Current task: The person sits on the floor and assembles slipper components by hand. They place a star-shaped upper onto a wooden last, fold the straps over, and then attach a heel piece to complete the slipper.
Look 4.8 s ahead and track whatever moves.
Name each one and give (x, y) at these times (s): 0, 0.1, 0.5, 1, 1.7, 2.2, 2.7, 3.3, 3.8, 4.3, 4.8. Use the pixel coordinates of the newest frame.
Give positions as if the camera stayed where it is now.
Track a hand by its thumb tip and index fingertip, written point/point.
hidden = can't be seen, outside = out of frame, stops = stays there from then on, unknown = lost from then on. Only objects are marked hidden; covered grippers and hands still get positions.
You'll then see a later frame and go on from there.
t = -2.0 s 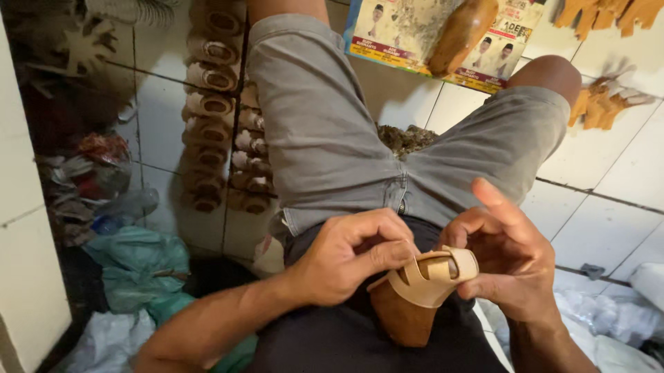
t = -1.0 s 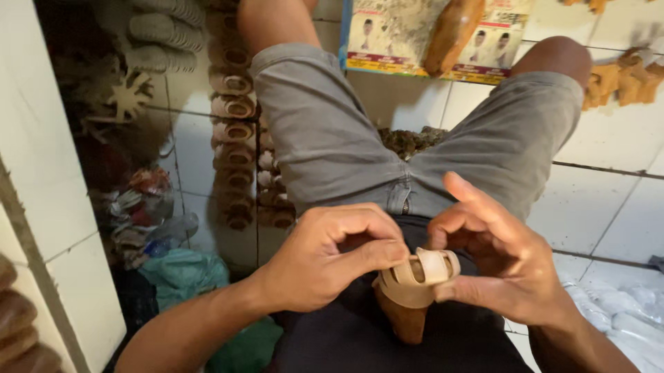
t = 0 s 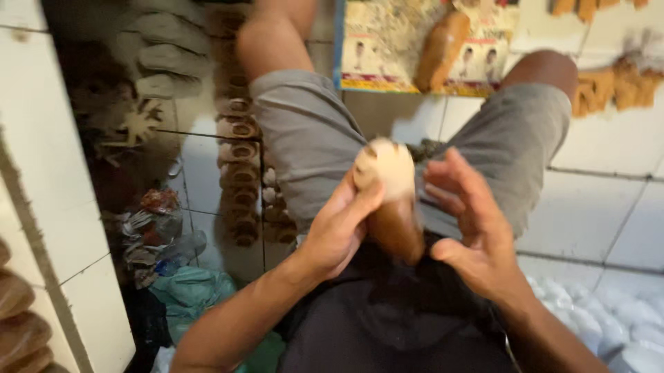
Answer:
wooden last with beige strapped upper and insole: (390, 197) (411, 163) (492, 139) (529, 113) (490, 70) (406, 90) (374, 44) (383, 38) stops
tan leather heel strap piece: hidden hidden hidden hidden hidden hidden hidden hidden (609, 94) (615, 88) outside
left hand: (384, 193)/(394, 160) (395, 184)/(396, 137) (414, 193)/(434, 161) (401, 168)/(416, 158) (422, 136)/(418, 80) (390, 107)/(398, 60) (371, 46)/(357, 18) (276, 68)/(259, 36) outside outside outside
right hand: (424, 249)/(453, 159) (416, 214)/(438, 145) (519, 156)/(458, 130) (555, 139)/(494, 87) (494, 120)/(508, 52) (417, 181)/(442, 120) (472, 154)/(482, 131) (649, 158)/outside (596, 92)/(611, 96) (609, 75)/(617, 83) outside

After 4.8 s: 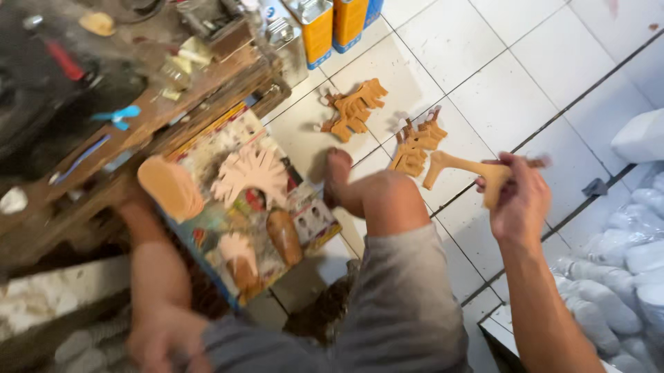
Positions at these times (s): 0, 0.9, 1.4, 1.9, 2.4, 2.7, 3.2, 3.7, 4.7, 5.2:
wooden last with beige strapped upper and insole: (241, 262) (241, 262) (241, 262) (241, 262) (241, 262) (241, 262) (235, 255) (206, 296) (246, 298) (271, 297)
tan leather heel strap piece: (486, 174) (330, 340) (288, 350) (293, 348) (297, 346) (286, 346) (353, 252) (332, 260) (333, 270) (305, 310)
left hand: (185, 272)/(156, 263) (280, 320)/(292, 301) (276, 372)/(265, 342) (285, 367)/(281, 339) (300, 368)/(287, 337) (292, 367)/(267, 337) (251, 250)/(211, 243) (187, 311)/(203, 273) (214, 301)/(240, 273) (271, 312)/(265, 283)
right hand: (519, 162)/(504, 159) (384, 357)/(353, 334) (332, 354)/(304, 304) (319, 358)/(290, 292) (324, 360)/(295, 308) outside/(297, 342) (365, 273)/(367, 263) (346, 279)/(344, 273) (353, 274)/(354, 271) (318, 325)/(315, 300)

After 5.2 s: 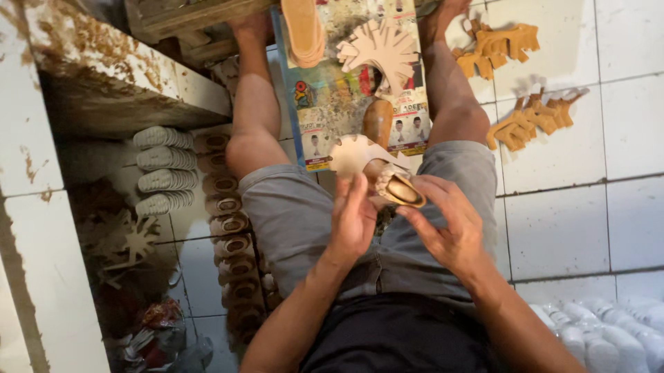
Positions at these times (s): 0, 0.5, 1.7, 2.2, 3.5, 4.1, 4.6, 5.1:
wooden last with beige strapped upper and insole: (365, 166) (370, 186) (364, 197) (366, 196) (362, 194) (392, 119) (332, 164) (296, 186)
tan leather heel strap piece: (399, 188) (405, 211) (393, 215) (403, 212) (400, 211) (412, 150) (312, 183) (285, 189)
left hand: (360, 178)/(359, 154) (377, 202)/(370, 171) (373, 218)/(364, 185) (367, 206)/(364, 185) (373, 226)/(358, 193) (398, 166)/(379, 158) (312, 187)/(295, 181) (288, 193)/(278, 185)
right hand: (401, 207)/(416, 182) (396, 224)/(416, 192) (391, 238)/(408, 204) (398, 225)/(410, 193) (395, 221)/(406, 198) (441, 159)/(428, 157) (363, 194)/(366, 174) (289, 186)/(289, 175)

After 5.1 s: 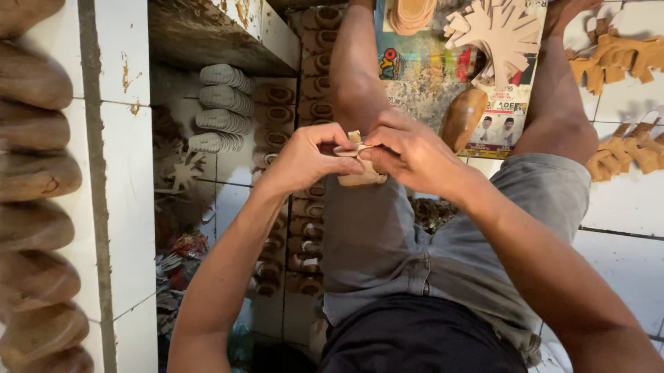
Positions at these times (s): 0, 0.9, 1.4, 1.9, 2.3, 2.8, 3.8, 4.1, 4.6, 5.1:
wooden last with beige strapped upper and insole: (373, 161) (377, 168) (379, 174) (384, 190) (384, 197) (397, 187) (417, 170) (395, 180) (382, 172) (385, 180)
tan leather heel strap piece: (358, 161) (361, 168) (358, 174) (366, 193) (359, 193) (362, 192) (411, 189) (388, 214) (361, 176) hidden
left hand: (358, 166)/(349, 154) (362, 171)/(354, 161) (367, 197)/(358, 180) (366, 219)/(359, 208) (365, 221)/(352, 210) (364, 216)/(352, 208) (366, 197)/(417, 193) (364, 198)/(408, 194) (365, 198)/(355, 189) (368, 202)/(355, 193)
right hand: (366, 159)/(370, 148) (369, 167)/(374, 159) (372, 190)/(377, 132) (376, 212)/(372, 172) (375, 180)/(369, 171) (427, 184)/(392, 149) (396, 133)/(420, 128) (379, 158)/(412, 139) (378, 179)/(368, 143) (375, 162)/(370, 154)

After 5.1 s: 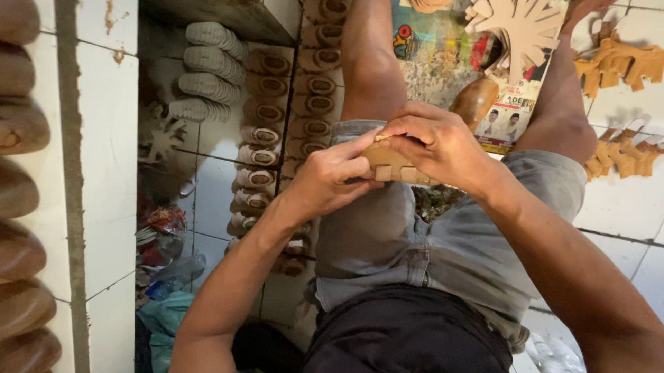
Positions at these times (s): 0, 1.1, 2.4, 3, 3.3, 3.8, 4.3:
wooden last with beige strapped upper and insole: (396, 164) (485, 134) (436, 150) (448, 166) (442, 166) (518, 145) (511, 145)
tan leather heel strap piece: hidden (447, 173) (435, 152) (450, 171) (444, 167) (501, 183) (489, 188)
left hand: (375, 185)/(363, 175) (452, 192)/(433, 155) (411, 116)/(451, 122) (426, 138)/(455, 126) (426, 139)/(453, 130) (479, 186)/(471, 107) (482, 191)/(482, 100)
right hand: (389, 143)/(384, 134) (441, 187)/(471, 128) (450, 207)/(501, 158) (440, 219)/(483, 165) (440, 219)/(493, 157) (580, 190)/(518, 122) (518, 193)/(509, 128)

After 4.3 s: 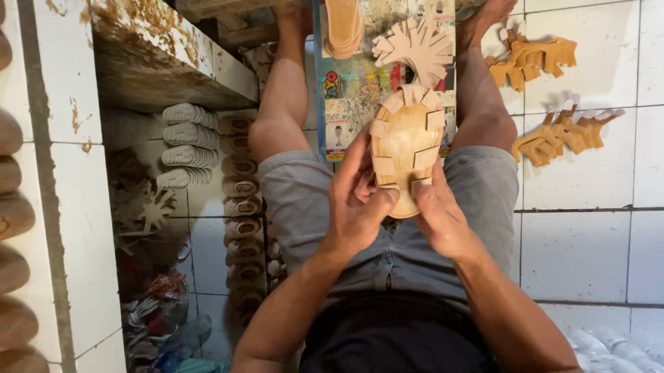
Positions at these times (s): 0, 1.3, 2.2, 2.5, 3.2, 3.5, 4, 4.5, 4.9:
wooden last with beige strapped upper and insole: (407, 150) (393, 237) (403, 262) (406, 265) (323, 229) (255, 205) (255, 289) (287, 330) hidden
tan leather heel strap piece: (403, 189) (395, 262) (403, 287) (404, 289) (324, 207) (262, 234) hidden hidden hidden
left hand: (392, 192)/(372, 122) (380, 228)/(391, 211) (401, 243)/(403, 240) (402, 247)/(404, 244) (307, 223)/(321, 186) (244, 209)/(232, 182) (245, 294)/(253, 285) (286, 325)/(287, 330) (244, 293)/(237, 298)
right hand: (422, 186)/(411, 137) (410, 220)/(396, 198) (413, 247)/(406, 237) (418, 250)/(411, 238) (424, 187)/(415, 172) (425, 176)/(420, 168) (399, 180)/(396, 172) (425, 181)/(428, 168) (387, 146)/(410, 117)

